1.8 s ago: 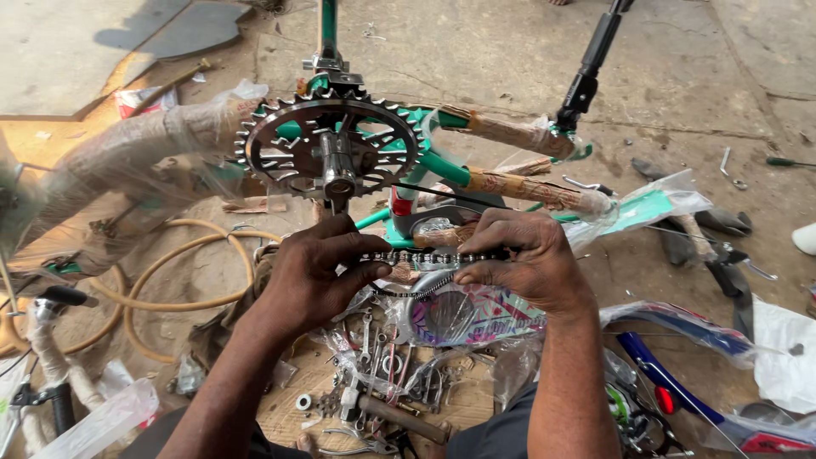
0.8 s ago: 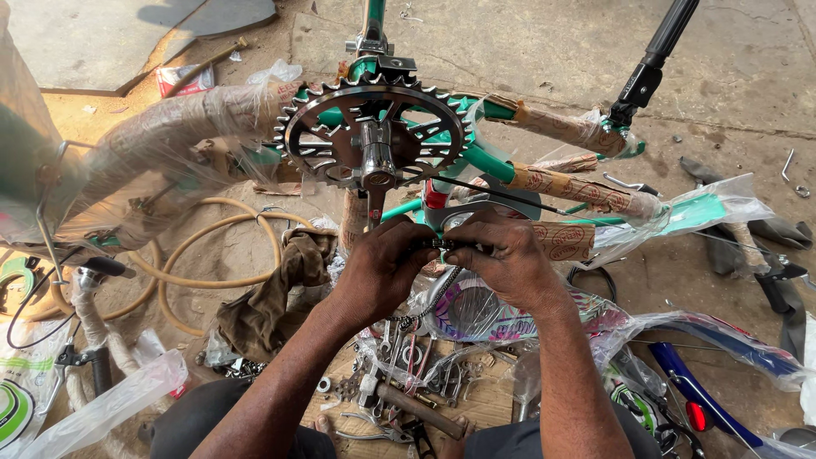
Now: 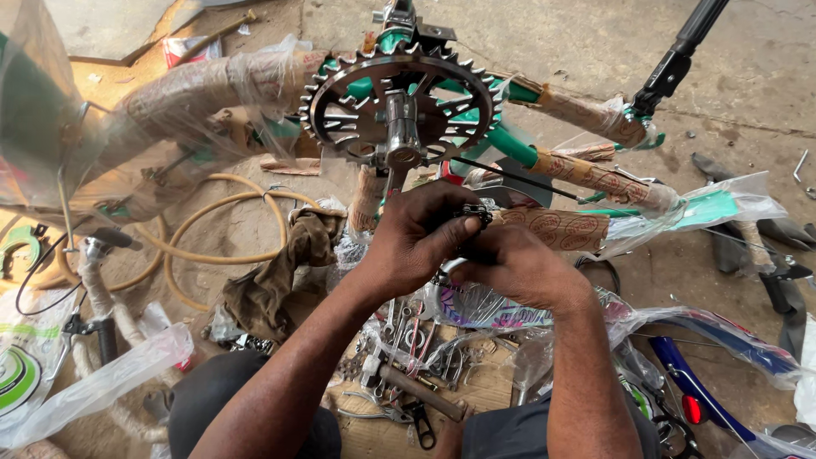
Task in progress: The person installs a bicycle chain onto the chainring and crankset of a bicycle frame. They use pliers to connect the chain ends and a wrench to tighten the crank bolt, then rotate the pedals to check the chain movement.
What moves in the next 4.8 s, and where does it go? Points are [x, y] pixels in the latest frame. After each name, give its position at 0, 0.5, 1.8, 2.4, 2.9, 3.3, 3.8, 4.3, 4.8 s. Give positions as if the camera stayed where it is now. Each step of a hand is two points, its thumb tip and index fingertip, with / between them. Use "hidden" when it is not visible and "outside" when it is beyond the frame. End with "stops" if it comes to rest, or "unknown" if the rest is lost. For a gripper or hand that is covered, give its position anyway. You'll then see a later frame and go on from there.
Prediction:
dark metal bicycle chain: [474, 214] [547, 205] [591, 226] [476, 232] [495, 231] [451, 268] [496, 250] [433, 247] [407, 239]
left hand: [469, 225]/[468, 209] [408, 257]/[405, 254] [386, 310]/[399, 305] [458, 286]/[461, 279] [426, 321]/[430, 315] [459, 304]/[457, 292] [392, 322]/[400, 318] [432, 263]/[429, 229] [411, 247]/[406, 231]
right hand: [459, 267]/[454, 257] [747, 196]/[690, 216] [802, 188]/[739, 201] [510, 222]/[499, 223] [619, 244]/[586, 234] [481, 257]/[459, 230] [620, 229]/[594, 215] [434, 259]/[432, 234] [416, 251]/[424, 229]

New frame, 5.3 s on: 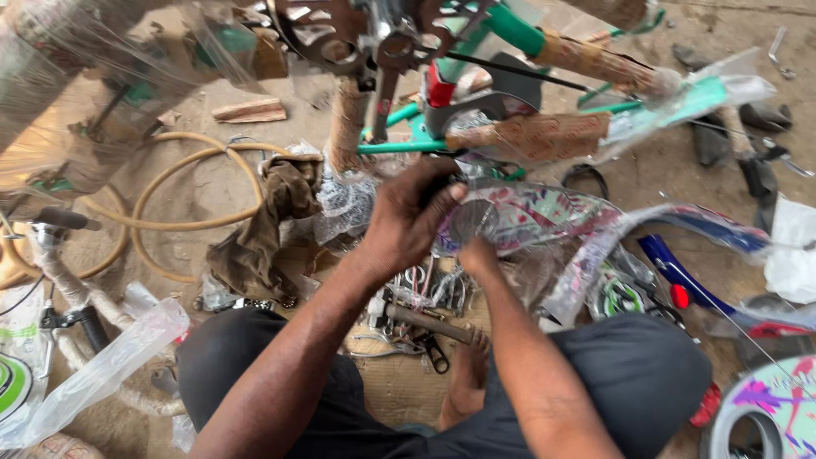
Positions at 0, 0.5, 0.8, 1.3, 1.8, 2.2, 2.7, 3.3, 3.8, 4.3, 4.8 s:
dark metal bicycle chain: [453, 181] [445, 182] [452, 185] [432, 175] [435, 169] [428, 154] [416, 158] [437, 135] [405, 237] [447, 113] [450, 140]
steel pliers: hidden hidden hidden hidden hidden hidden hidden [388, 272] [530, 204] [502, 204] [479, 212]
hammer with brown handle: [421, 320] [421, 320] [394, 314] [412, 279] stops
left hand: [462, 189]/[456, 170] [451, 193]/[451, 173] [455, 196]/[455, 176] [439, 189]/[441, 169] [439, 179]/[441, 160] [428, 167]/[428, 151] [421, 169]/[419, 153] [445, 144]/[444, 129] [453, 136]/[453, 117] [454, 127]/[452, 107] [447, 147]/[450, 128]
right hand: [445, 250]/[447, 236] [413, 272]/[418, 260] [396, 316]/[402, 298] [381, 364]/[369, 354] [365, 363]/[356, 357] [382, 350]/[377, 345] [386, 329]/[382, 328] [394, 297]/[389, 292] [532, 210]/[540, 180] [482, 226]/[466, 220] [483, 247]/[459, 250]

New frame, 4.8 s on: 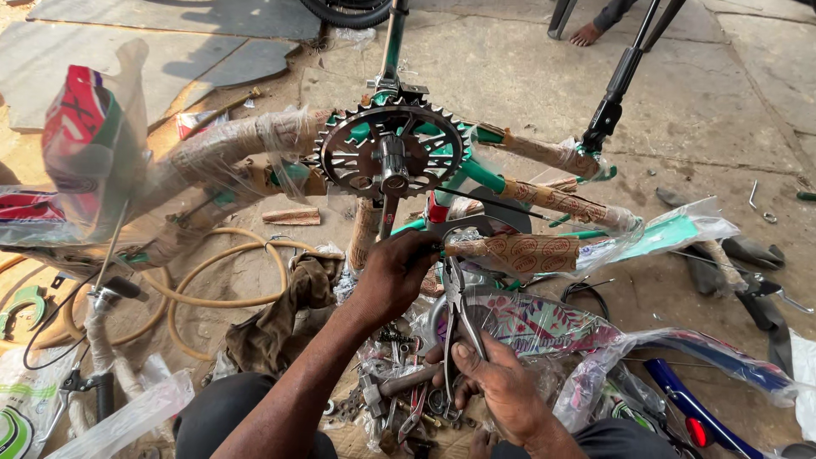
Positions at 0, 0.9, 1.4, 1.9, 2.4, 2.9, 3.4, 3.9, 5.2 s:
dark metal bicycle chain: [436, 251] [441, 257] [446, 255] [457, 255] [448, 255] [449, 262] [436, 296] [434, 291] [428, 301]
steel pliers: [459, 312] [464, 314] [468, 314] [509, 288] [478, 292] [471, 292] [467, 291] [472, 310] [466, 284]
left hand: [433, 256]/[437, 242] [436, 265]/[443, 249] [439, 262]/[445, 248] [458, 260]/[457, 246] [449, 264]/[447, 259] [449, 270]/[447, 265] [444, 267]/[446, 262] stops
right hand: [460, 343]/[442, 346] [469, 337]/[455, 348] [494, 330]/[448, 331] [488, 276]/[488, 265] [451, 274]/[463, 260] [456, 267]/[463, 264] [453, 267]/[457, 255] [462, 270]/[464, 264] [441, 266]/[453, 256]

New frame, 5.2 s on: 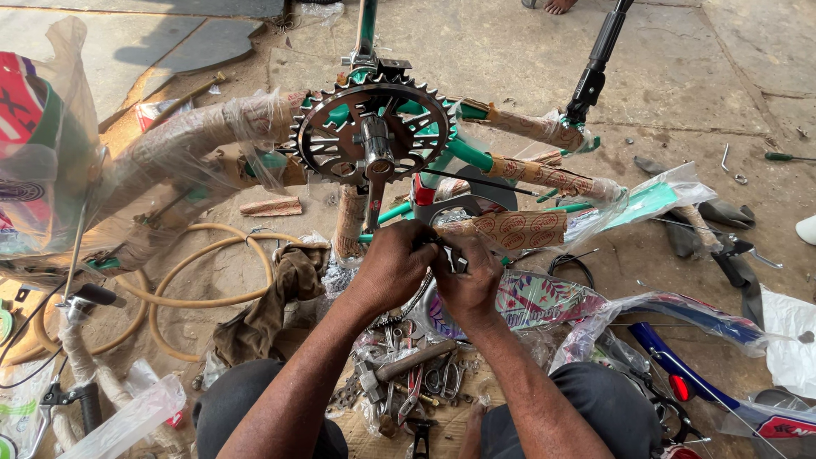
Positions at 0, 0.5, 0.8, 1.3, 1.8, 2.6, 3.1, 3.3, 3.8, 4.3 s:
dark metal bicycle chain: [422, 286] [426, 291] [425, 295] [431, 292] [432, 285] [456, 234] [452, 223] [454, 219] stops
steel pliers: [459, 265] [470, 278] [458, 269] [472, 271] [468, 293] [460, 251] [463, 223] [460, 220] stops
left hand: [433, 248]/[431, 243] [437, 250]/[442, 242] [436, 248]/[439, 247] [438, 250]/[443, 244] [437, 248]/[444, 241] [514, 132]/[499, 145] [514, 150]/[487, 164] [509, 152]/[485, 162] [503, 155]/[481, 157] [504, 157]/[482, 153]
right hand: [432, 249]/[444, 239] [444, 253]/[450, 252] [436, 252]/[448, 243] [449, 252]/[453, 251] [454, 247]/[448, 241] [479, 187]/[483, 198] [500, 160]/[488, 165] [499, 159]/[484, 165] [495, 164]/[481, 165] [490, 164]/[475, 165]

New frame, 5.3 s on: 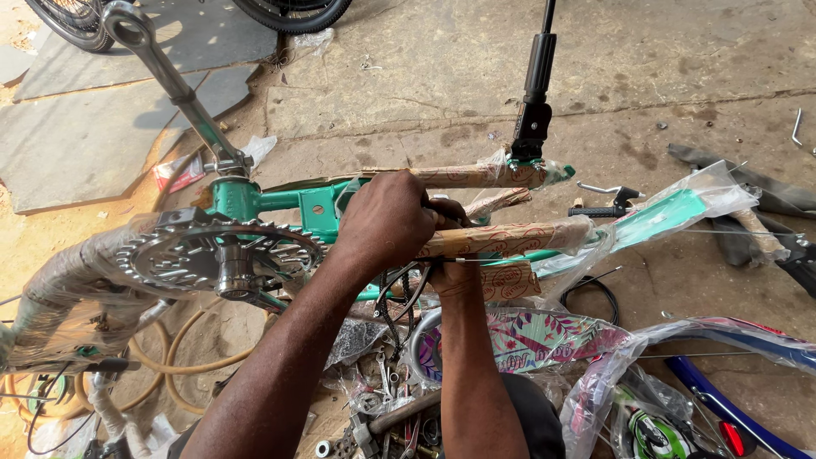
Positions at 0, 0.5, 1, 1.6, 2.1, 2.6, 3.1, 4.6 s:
dark metal bicycle chain: [395, 288] [404, 285] [407, 296] [374, 303] [390, 289] [390, 282] [392, 279] [380, 287]
steel pliers: [417, 288] [426, 281] [429, 305] [381, 422] [414, 397] [390, 399] [391, 389] [387, 365]
left hand: [429, 215]/[416, 218] [449, 208]/[420, 226] [439, 191]/[424, 194] [384, 327]/[366, 321] [375, 340]/[364, 321] [360, 335]/[359, 309] [363, 325]/[355, 315] [363, 331]/[364, 308]
right hand: [446, 214]/[434, 203] [449, 208]/[442, 211] [455, 231]/[456, 242] [391, 308]/[385, 325] [383, 313]/[389, 324] [379, 326]/[379, 323] [392, 323]/[396, 312] [375, 316]/[378, 303]

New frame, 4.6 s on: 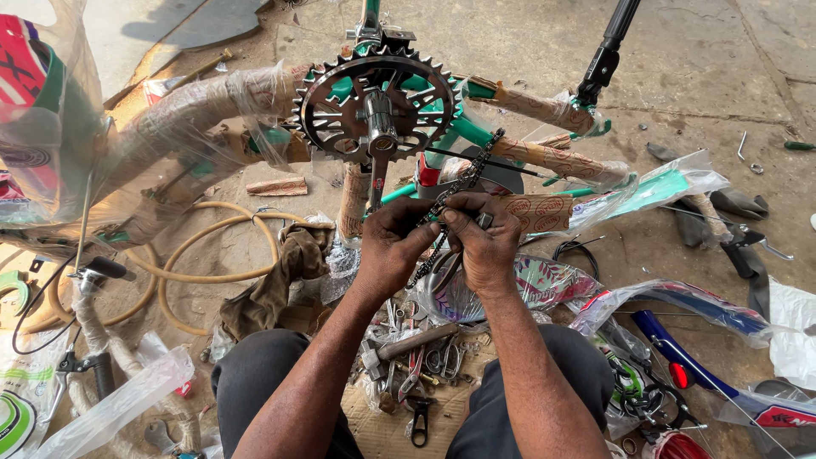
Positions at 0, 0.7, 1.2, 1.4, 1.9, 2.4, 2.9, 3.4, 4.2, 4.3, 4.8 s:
dark metal bicycle chain: [456, 189] [469, 171] [460, 207] [466, 189] [446, 199] [453, 192] stops
steel pliers: [454, 259] [444, 262] [474, 289] [468, 312] [420, 337] [430, 304] [437, 290] [435, 287] [431, 290] [433, 290] [441, 289]
left hand: [436, 226]/[433, 209] [434, 206]/[430, 192] [432, 188]/[427, 179] [433, 189]/[421, 185] [400, 234]/[398, 219] [405, 224]/[402, 214] [409, 223]/[405, 222] [418, 230]/[415, 222] [422, 233]/[419, 218] [421, 233]/[419, 218] [408, 228]/[404, 215]
right hand: [449, 213]/[452, 203] [445, 199]/[444, 200] [489, 200]/[469, 219] [472, 220]/[458, 238] [422, 272]/[412, 267] [432, 247]/[426, 240] [447, 240]/[439, 223] [449, 238]/[440, 219] [444, 232]/[437, 222] stops

